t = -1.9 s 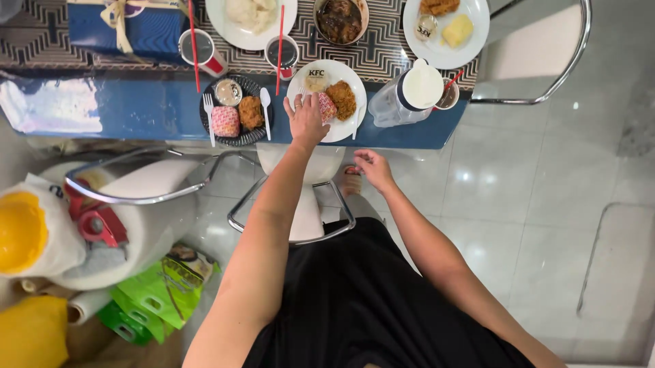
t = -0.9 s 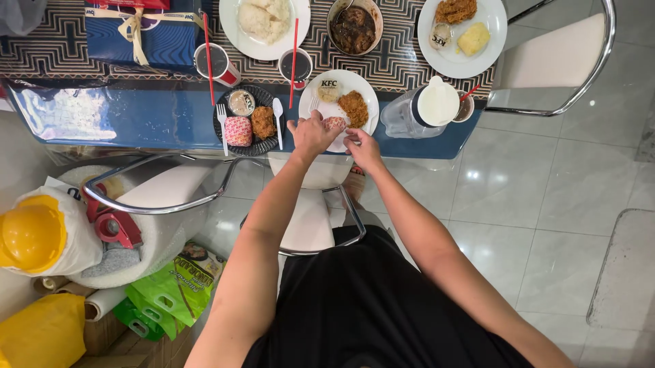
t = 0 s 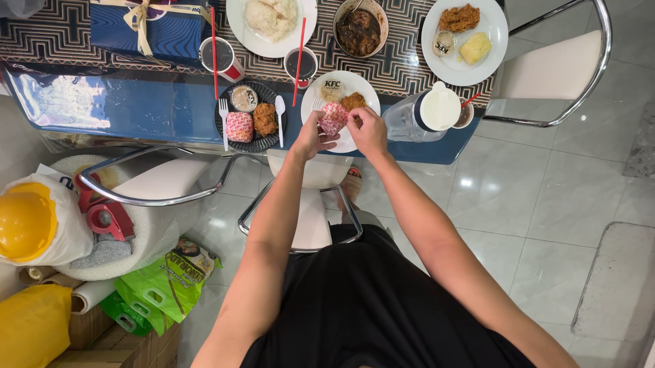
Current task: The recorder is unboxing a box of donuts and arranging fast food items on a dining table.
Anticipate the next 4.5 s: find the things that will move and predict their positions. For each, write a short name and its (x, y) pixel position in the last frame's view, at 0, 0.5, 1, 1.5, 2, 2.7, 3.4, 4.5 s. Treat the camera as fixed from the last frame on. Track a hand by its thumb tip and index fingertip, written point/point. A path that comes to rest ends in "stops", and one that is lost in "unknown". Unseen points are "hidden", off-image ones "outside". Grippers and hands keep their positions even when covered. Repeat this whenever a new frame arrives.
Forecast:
pink patterned paper rice wrapper: (333, 119) (340, 118) (341, 118) (336, 121) (331, 132) (343, 136) (329, 130) (335, 134)
left hand: (321, 114)/(334, 118) (331, 120)/(332, 117) (331, 122)/(324, 120) (324, 112)/(329, 121) (321, 126)/(315, 120) (328, 136)/(327, 143) (323, 130)/(331, 129) (326, 127)/(327, 124)
right hand: (349, 117)/(351, 114) (350, 117)/(351, 115) (353, 118)/(353, 116) (336, 146)/(336, 143) (326, 163)/(326, 159) (357, 138)/(362, 133) (335, 121)/(334, 110) (343, 132)/(344, 123)

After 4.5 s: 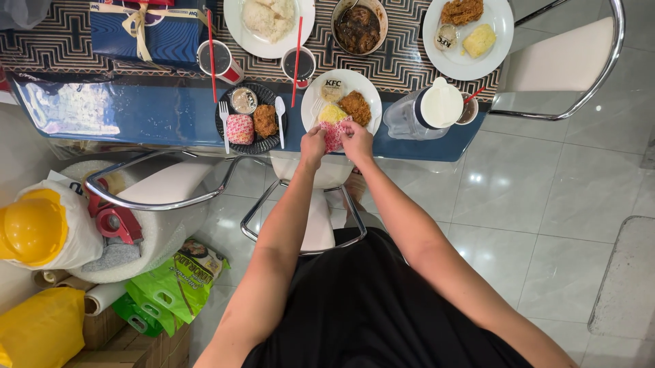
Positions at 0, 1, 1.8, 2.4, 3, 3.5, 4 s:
pink patterned paper rice wrapper: (335, 135) (342, 151) (349, 140) (346, 132) (496, 195) (653, 309) outside
left hand: (324, 128)/(326, 125) (331, 150)/(329, 142) (338, 144)/(340, 128) (342, 133)/(343, 128) (473, 199)/(487, 199) (638, 310)/(645, 308) outside
right hand: (342, 133)/(342, 124) (358, 149)/(357, 143) (361, 144)/(359, 128) (353, 143)/(350, 134) (489, 214)/(496, 196) (636, 310)/(637, 302) outside

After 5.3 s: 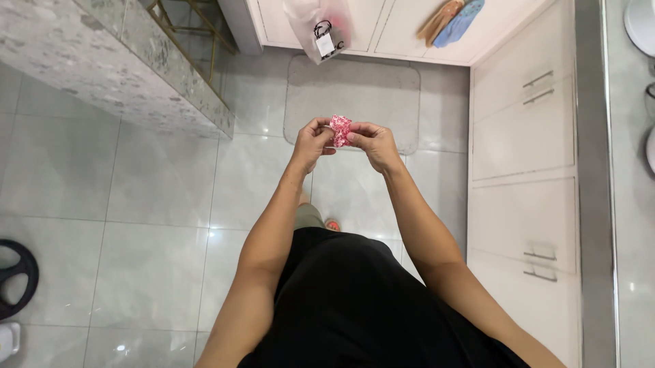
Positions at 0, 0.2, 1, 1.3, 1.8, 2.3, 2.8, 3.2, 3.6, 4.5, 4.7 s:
pink patterned paper rice wrapper: (340, 131) (335, 97) outside (310, 5) (296, 29) (302, 27) (302, 27) hidden hidden hidden hidden
translucent plastic trash bag: (319, 29) (319, 29) (319, 29) (319, 29) (299, 24) (299, 9) (320, 18) (320, 18) (320, 18) hidden hidden
left hand: (333, 129)/(334, 123) (330, 85)/(329, 82) outside (290, 2)/outside (285, 9)/outside (281, 4)/outside outside (246, 118)/(240, 119) (281, 277)/(276, 279) outside outside
right hand: (350, 135)/(350, 129) (344, 89)/(344, 83) outside outside (298, 12)/(295, 3) outside outside (240, 80)/(235, 91) (254, 236)/(251, 242) outside outside

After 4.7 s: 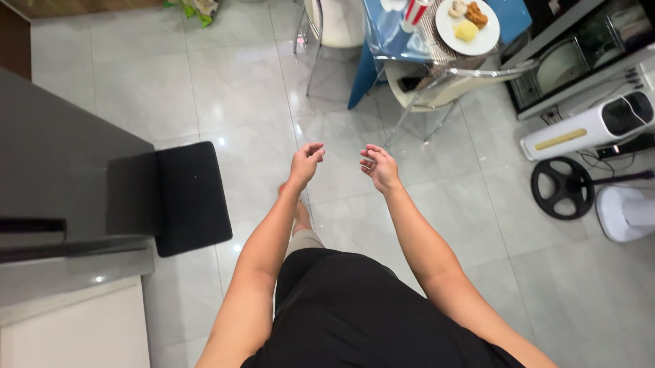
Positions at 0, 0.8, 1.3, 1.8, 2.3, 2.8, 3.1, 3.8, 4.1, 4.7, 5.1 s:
left hand: (322, 150)/(322, 145) outside outside outside outside outside outside outside outside outside outside
right hand: (371, 151)/(367, 145) outside outside outside outside outside outside outside outside outside outside

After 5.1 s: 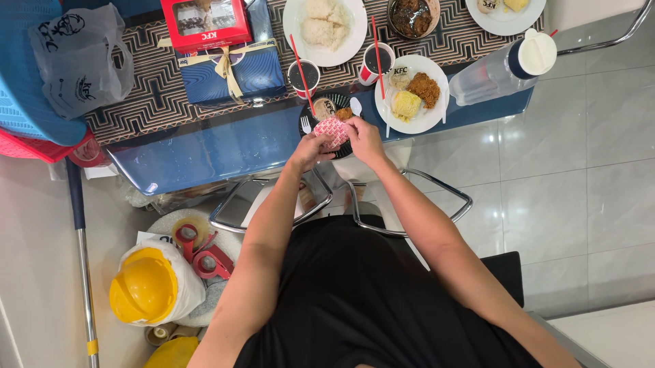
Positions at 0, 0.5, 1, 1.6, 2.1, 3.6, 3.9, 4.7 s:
pink patterned paper rice wrapper: (332, 132) (332, 131) (327, 131) (327, 145) (327, 149) (360, 126) (351, 131) (352, 141)
left hand: (330, 137)/(333, 132) (317, 137)/(329, 129) (324, 130)/(333, 129) (318, 133)/(332, 134) (318, 140)/(328, 142) (308, 149)/(301, 147) (310, 152)/(303, 150) (311, 158)/(301, 151)
right hand: (345, 125)/(346, 123) (349, 123)/(343, 123) (337, 143)/(339, 142) (333, 163)/(333, 158) (327, 170)/(327, 164) (382, 137)/(380, 135) (372, 137)/(371, 135) (371, 141)/(369, 138)

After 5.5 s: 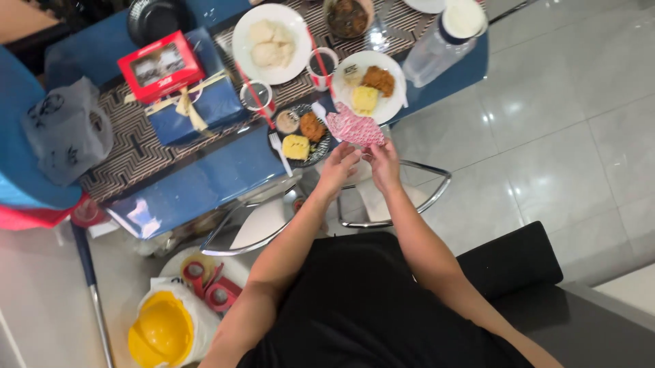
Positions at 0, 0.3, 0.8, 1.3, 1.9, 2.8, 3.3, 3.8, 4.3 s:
pink patterned paper rice wrapper: (355, 128) (408, 132) (421, 147) (257, 155) (180, 153) (151, 189) hidden hidden hidden
white KFC plastic bag: (67, 131) (67, 131) (67, 131) (67, 131) (95, 127) (177, 160) (262, 191) (364, 198) (463, 223)
left hand: (356, 151)/(353, 143) (414, 143)/(416, 137) (415, 156)/(421, 147) (238, 181)/(237, 166) (111, 148)/(94, 139) (135, 223)/(105, 200) (268, 272)/(250, 244) (331, 307)/(336, 272) (463, 291)/(478, 278)
right hand: (374, 142)/(373, 136) (440, 155)/(441, 151) (432, 167)/(442, 147) (277, 163)/(279, 154) (197, 160)/(197, 151) (165, 178)/(158, 168) (256, 227)/(256, 221) (416, 255)/(438, 233) (469, 315)/(476, 270)

